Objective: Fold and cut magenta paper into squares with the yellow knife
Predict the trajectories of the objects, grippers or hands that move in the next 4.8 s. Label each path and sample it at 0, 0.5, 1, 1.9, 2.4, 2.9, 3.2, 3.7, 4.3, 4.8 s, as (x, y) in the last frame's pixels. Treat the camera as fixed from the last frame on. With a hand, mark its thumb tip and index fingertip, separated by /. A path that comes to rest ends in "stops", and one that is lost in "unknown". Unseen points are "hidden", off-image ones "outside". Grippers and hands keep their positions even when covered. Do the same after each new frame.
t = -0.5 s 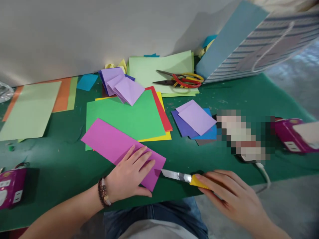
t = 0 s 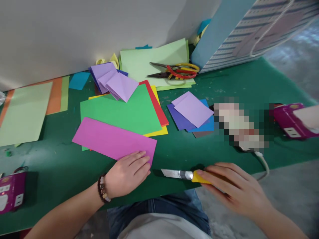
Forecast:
folded magenta paper: (115, 143) (121, 153) (120, 151) (118, 153) (118, 153) (118, 153) (124, 162) (122, 165) stops
yellow utility knife: (197, 177) (185, 168) (188, 163) (183, 166) (186, 166) (182, 164) (193, 170) (187, 168) stops
left hand: (146, 171)/(152, 166) (158, 199)/(157, 182) (155, 177)/(159, 155) (158, 182)/(160, 160) (158, 182)/(160, 160) (158, 182)/(159, 159) (163, 194)/(162, 167) (163, 194)/(160, 167) (164, 194)/(165, 170) (164, 195)/(166, 170)
right hand: (206, 180)/(197, 173) (192, 171)/(183, 167) (194, 169)/(188, 162) (190, 174)/(184, 167) (194, 174)/(188, 167) (189, 171)/(184, 164) (201, 176)/(196, 172) (194, 173)/(189, 169) (198, 174)/(191, 169) (193, 173)/(189, 168)

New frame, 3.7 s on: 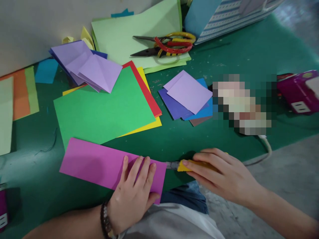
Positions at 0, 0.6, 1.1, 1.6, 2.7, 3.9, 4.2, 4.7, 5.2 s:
folded magenta paper: (113, 169) (113, 169) (113, 170) (113, 170) (119, 168) (123, 172) stops
yellow utility knife: (183, 166) (186, 166) (183, 166) (183, 163) (181, 164) (181, 161) (181, 161) (185, 161) (174, 159)
left hand: (160, 193)/(155, 165) (161, 194)/(161, 167) (161, 195)/(161, 167) (161, 195)/(161, 167) (155, 185)/(154, 162) (156, 184)/(154, 163) (156, 186)/(153, 164) (156, 186)/(153, 163) (156, 186)/(150, 161)
right hand: (191, 168)/(186, 165) (195, 168)/(188, 164) (191, 167)/(186, 163) (191, 165)/(186, 161) (189, 166)/(183, 161) (188, 164)/(182, 160) (188, 163)/(182, 160) (193, 162)/(186, 159) (179, 161)/(173, 158)

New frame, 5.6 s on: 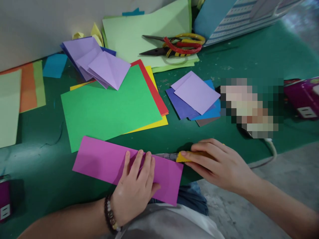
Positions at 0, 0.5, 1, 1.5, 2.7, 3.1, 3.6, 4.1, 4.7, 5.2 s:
folded magenta paper: (128, 169) (137, 171) (138, 170) (138, 171) (138, 170) (140, 171) (149, 178) stops
yellow utility knife: (182, 157) (192, 158) (186, 157) (184, 157) (180, 154) (185, 156) (183, 161) (182, 160) (184, 159) (180, 158)
left hand: (160, 184)/(155, 159) (154, 176)/(152, 157) (154, 176)/(152, 156) (155, 177)/(155, 157) (154, 177)/(153, 156) (158, 182)/(155, 159) (148, 175)/(151, 158) stops
right hand: (188, 159)/(182, 155) (200, 159)/(195, 157) (197, 158)/(184, 154) (195, 159)/(180, 154) (194, 157)/(177, 152) (200, 159)/(184, 154) (198, 164)/(182, 159) (197, 163)/(181, 158) (198, 163)/(183, 157) (194, 161)/(179, 155)

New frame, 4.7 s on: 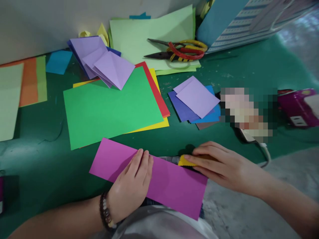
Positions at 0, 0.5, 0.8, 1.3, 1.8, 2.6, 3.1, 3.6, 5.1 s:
folded magenta paper: (149, 177) (148, 177) (148, 177) (157, 180) (157, 181) (157, 179) (157, 180) (165, 179) hidden
yellow utility knife: (184, 161) (180, 159) (182, 159) (189, 158) (182, 158) (182, 157) (177, 156) (187, 155) (186, 154)
left hand: (147, 177)/(152, 159) (147, 176)/(152, 158) (149, 176)/(151, 158) (159, 199)/(157, 163) (158, 197)/(157, 164) (159, 199)/(157, 165) (159, 198)/(158, 165) (164, 206)/(162, 167) unknown
right hand: (198, 164)/(183, 158) (194, 163)/(180, 156) (197, 163)/(182, 157) (203, 161)/(187, 156) (196, 161)/(180, 156) (197, 161)/(181, 156) (190, 158)/(176, 154) (203, 157)/(187, 153) (201, 156)/(185, 152)

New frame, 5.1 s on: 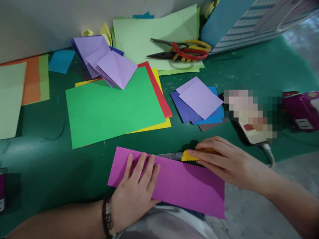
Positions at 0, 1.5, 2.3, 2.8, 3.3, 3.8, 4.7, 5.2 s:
folded magenta paper: hidden (176, 185) (175, 186) (176, 186) (176, 186) (184, 188) (180, 185) (182, 187)
yellow utility knife: (187, 155) (181, 156) (182, 157) (175, 157) (180, 156) (183, 156) (181, 155) (176, 157)
right hand: (203, 157)/(187, 153) (196, 159)/(180, 153) (197, 159)/(182, 154) (188, 160)/(173, 155) (196, 158)/(180, 152) (197, 158)/(183, 153) (196, 158)/(181, 151) (191, 160)/(177, 155)

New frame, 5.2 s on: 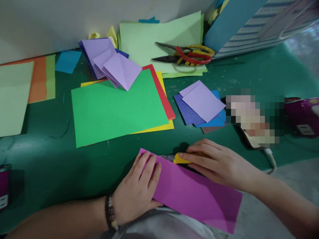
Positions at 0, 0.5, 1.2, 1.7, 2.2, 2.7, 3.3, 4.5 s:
folded magenta paper: (185, 189) (194, 194) (188, 190) (187, 189) (186, 188) (186, 187) (187, 190) (188, 191)
yellow utility knife: (179, 159) (180, 159) (178, 157) (181, 156) (177, 153) (174, 155) (177, 155) (177, 156)
left hand: (167, 206)/(160, 164) (162, 200)/(159, 164) (163, 201)/(160, 164) (163, 202)/(159, 164) (164, 204)/(158, 165) (166, 201)/(158, 164) (161, 197)/(157, 163) (161, 199)/(157, 166)
right hand: (193, 161)/(180, 156) (193, 162)/(179, 156) (191, 160)/(178, 154) (195, 159)/(181, 152) (190, 155)/(175, 150) (187, 158)/(174, 152) (193, 158)/(178, 152) (192, 160)/(178, 153)

